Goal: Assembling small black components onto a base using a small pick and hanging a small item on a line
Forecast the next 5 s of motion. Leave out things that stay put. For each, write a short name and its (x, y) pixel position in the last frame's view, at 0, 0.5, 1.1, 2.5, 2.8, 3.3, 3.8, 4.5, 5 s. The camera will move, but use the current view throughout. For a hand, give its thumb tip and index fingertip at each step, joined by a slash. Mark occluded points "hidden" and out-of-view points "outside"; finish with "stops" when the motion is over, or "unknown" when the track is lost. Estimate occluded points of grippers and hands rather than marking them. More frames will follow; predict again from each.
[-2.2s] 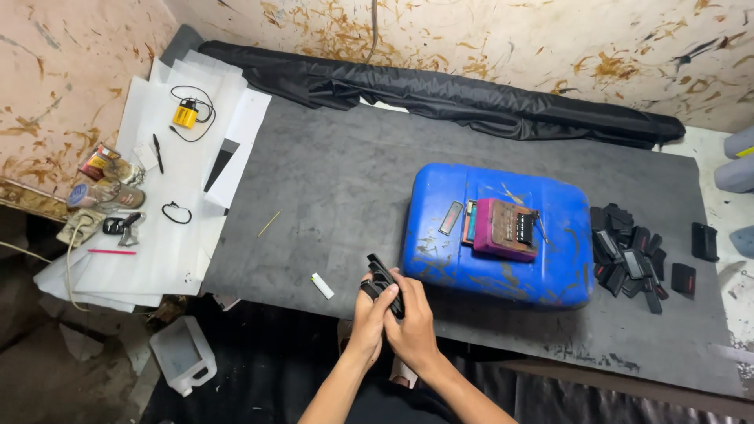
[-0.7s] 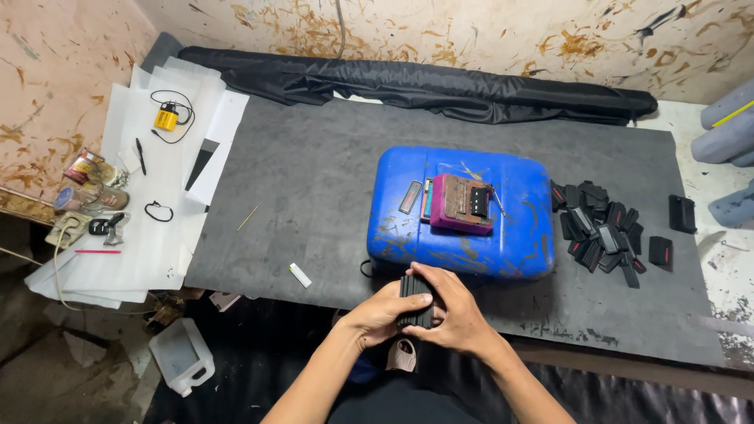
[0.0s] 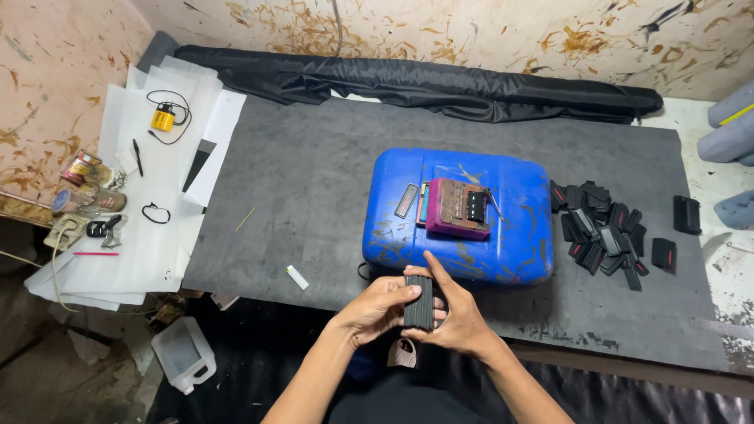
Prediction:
stack of black rectangular patches: (418, 302) (409, 305) (384, 274) (412, 162) stops
single black patch with red logo: (406, 200) (406, 200) (406, 200) (406, 200) (406, 200) (406, 200) (393, 208) (439, 291) (499, 281)
left hand: (421, 290)/(434, 294) (423, 295)/(429, 295) (396, 292)/(392, 269) (404, 173)/(415, 150) (406, 178)/(416, 146) (397, 198)/(393, 192) (390, 221)/(385, 213) (432, 293)/(432, 285) (490, 285)/(487, 275)
right hand: (401, 334)/(429, 254) (396, 335)/(417, 256) (390, 284)/(388, 233) (431, 277)/(460, 242) (441, 277)/(468, 241) (476, 261)/(495, 236) (497, 254)/(509, 235) (448, 298)/(448, 294) (493, 282)/(491, 283)

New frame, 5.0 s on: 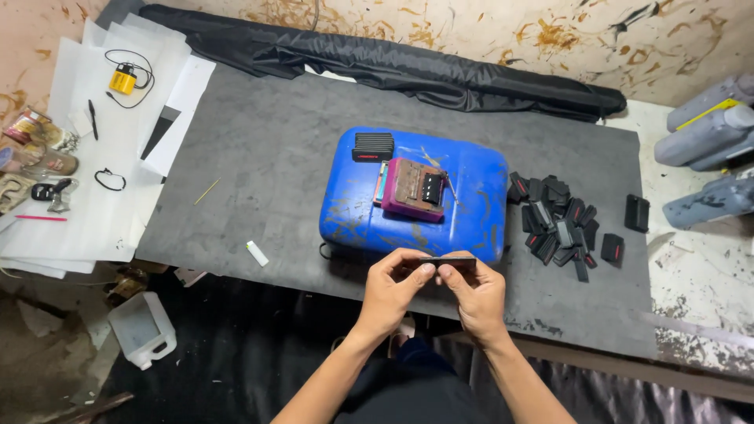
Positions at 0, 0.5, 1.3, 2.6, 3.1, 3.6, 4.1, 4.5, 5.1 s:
single black patch with red logo: (445, 264) (448, 183) (449, 185) (440, 188) (447, 193) (450, 194) (467, 206) (485, 216) (451, 184)
left hand: (434, 266)/(433, 257) (394, 259)/(397, 253) (385, 245)/(387, 241) (383, 246)/(386, 241) (385, 244)/(388, 238) (385, 241)/(388, 236) (460, 205)/(454, 183) (469, 217)/(464, 206) (399, 237)/(398, 230)
right hand: (440, 264)/(438, 265) (449, 186)/(451, 182) (449, 186)/(454, 186) (445, 189)/(448, 184) (456, 195)/(460, 189) (459, 194)/(468, 194) (472, 206)/(480, 205) (486, 217)/(491, 216) (452, 187)/(455, 185)

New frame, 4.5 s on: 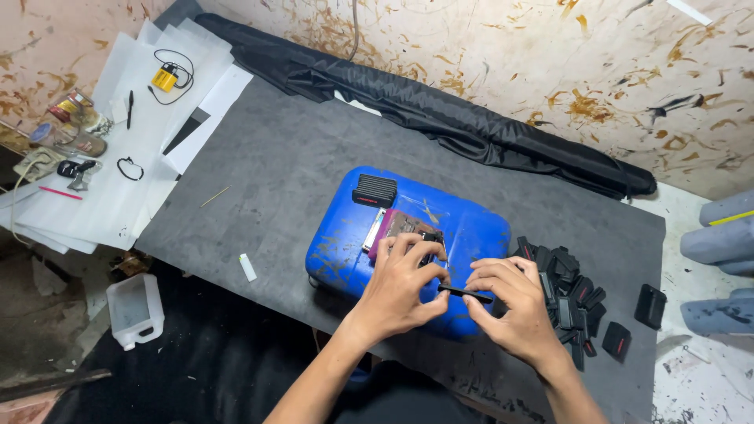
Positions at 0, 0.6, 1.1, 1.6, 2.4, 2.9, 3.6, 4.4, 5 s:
single black patch with red logo: (464, 293) (440, 248) (435, 248) (446, 253) (442, 250) (444, 252) (465, 294) (443, 236) (432, 237)
left hand: (446, 291)/(442, 280) (372, 296)/(373, 288) (364, 299)/(366, 292) (370, 298)/(372, 291) (369, 297)/(370, 290) (368, 297)/(369, 290) (450, 292)/(444, 285) (375, 294)/(376, 282) (360, 299)/(360, 287)
right hand: (465, 295)/(470, 295) (440, 252)/(443, 250) (435, 250)/(438, 251) (447, 256)/(451, 255) (448, 251)/(452, 251) (451, 252)/(456, 252) (459, 291)/(466, 290) (441, 240)/(451, 244) (431, 240)/(438, 242)

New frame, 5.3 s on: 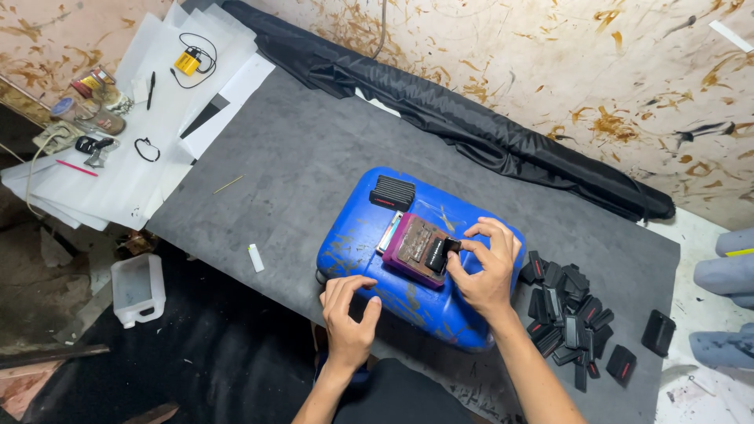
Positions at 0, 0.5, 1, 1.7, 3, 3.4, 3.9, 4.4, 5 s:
single black patch with red logo: (451, 246) (449, 250) (458, 255) (475, 266) (444, 318) (420, 316) (394, 308) (380, 301) (393, 298)
small thin pick: (460, 258) (460, 258) (460, 258) (460, 258) (460, 258) (460, 258) (459, 257) (460, 263) (452, 273)
left hand: (376, 299)/(377, 286) (375, 297)/(376, 286) (373, 297)/(374, 285) (382, 301)/(380, 288) (436, 331)/(430, 317) (409, 310)/(410, 303) (384, 303)/(387, 302) (373, 287)/(379, 289) (390, 285)/(395, 286)
right hand: (453, 252)/(459, 252) (451, 255)/(455, 252) (462, 260)/(469, 260) (474, 271)/(484, 274) (444, 319)/(448, 316) (472, 323)/(461, 299) (460, 266)/(461, 267) (467, 272)/(465, 269) (461, 278)/(457, 278)

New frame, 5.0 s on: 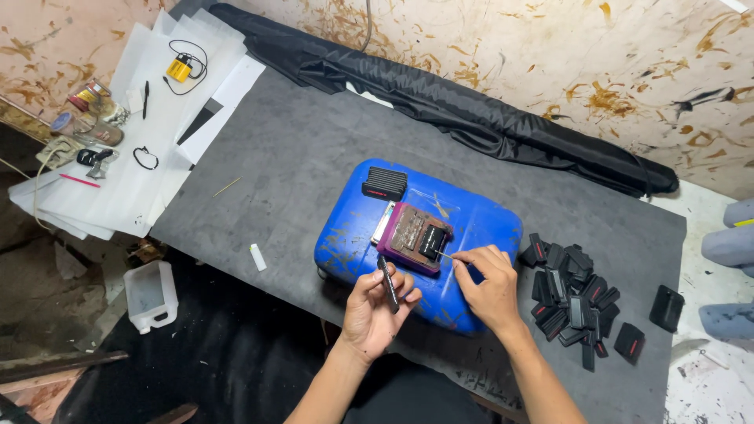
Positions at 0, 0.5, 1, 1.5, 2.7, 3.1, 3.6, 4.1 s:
single black patch with red logo: (388, 284) (411, 303) (411, 308) (411, 307) (406, 284) (405, 303) (406, 297) (409, 295)
small thin pick: (447, 256) (428, 283) (430, 284) (427, 295) (458, 293) (436, 292) (424, 298) (421, 311)
left hand: (384, 271)/(390, 272) (411, 288)/(414, 299) (414, 291)/(404, 304) (411, 293)/(412, 296) (402, 287)/(394, 288) (409, 296)/(399, 306) stops
right hand: (456, 260)/(452, 261) (438, 290)/(436, 288) (444, 290)/(442, 288) (441, 300)/(439, 299) (458, 308)/(462, 301) (435, 303)/(438, 297) (430, 312)/(431, 305) (430, 323)/(429, 318)

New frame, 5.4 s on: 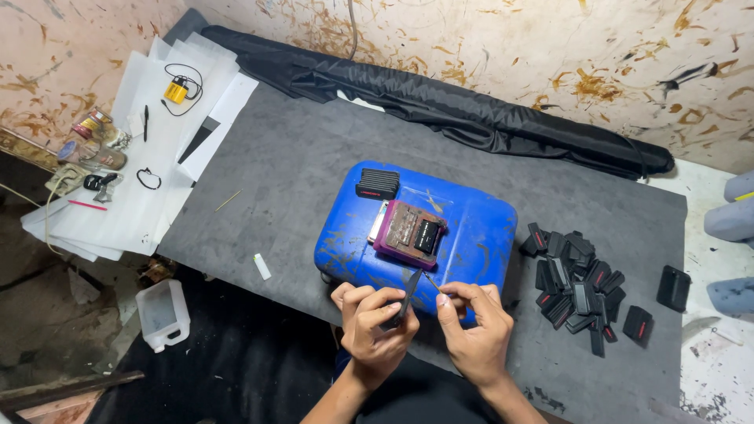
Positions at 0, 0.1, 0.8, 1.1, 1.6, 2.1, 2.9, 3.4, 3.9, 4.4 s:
single black patch with red logo: (406, 298) (406, 299) (394, 276) (395, 276) (394, 270) (387, 267) (396, 276) (395, 277) (408, 285) (422, 292)
small thin pick: (432, 283) (437, 280) (430, 279) (423, 276) (424, 286) (449, 267) (414, 281) (413, 292) (443, 246) hidden
left hand: (408, 301)/(395, 313) (410, 302)/(395, 313) (388, 270)/(389, 285) (390, 270)/(389, 283) (388, 267)/(388, 273) (380, 266)/(369, 260) (398, 275)/(395, 272) (396, 278)/(394, 273) (409, 283)/(398, 257) (426, 303)/(409, 265)
right hand: (442, 296)/(441, 293) (445, 293)/(444, 288) (446, 288)/(445, 286) (436, 284)/(436, 279) (436, 288)/(435, 286) (456, 280)/(455, 275) (425, 292)/(426, 289) (423, 300)/(423, 297) (442, 278)/(434, 269) (428, 294)/(426, 290)

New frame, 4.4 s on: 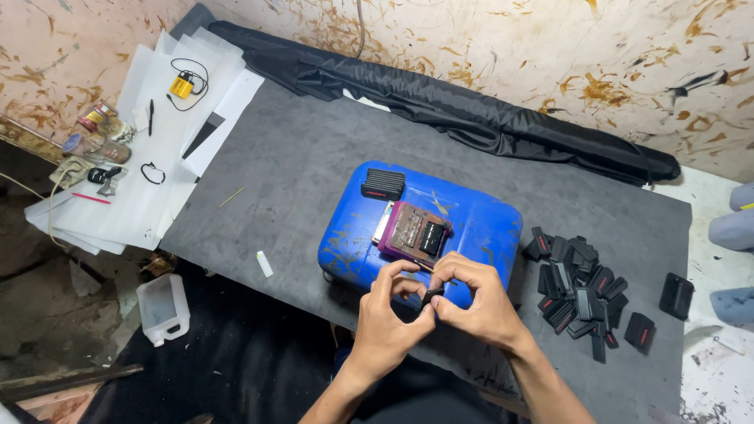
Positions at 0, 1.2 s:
single black patch with red logo: (429, 296) (405, 291)
left hand: (432, 307)/(417, 268) (396, 301)/(385, 282)
right hand: (434, 298)/(433, 294) (468, 261)/(471, 256)

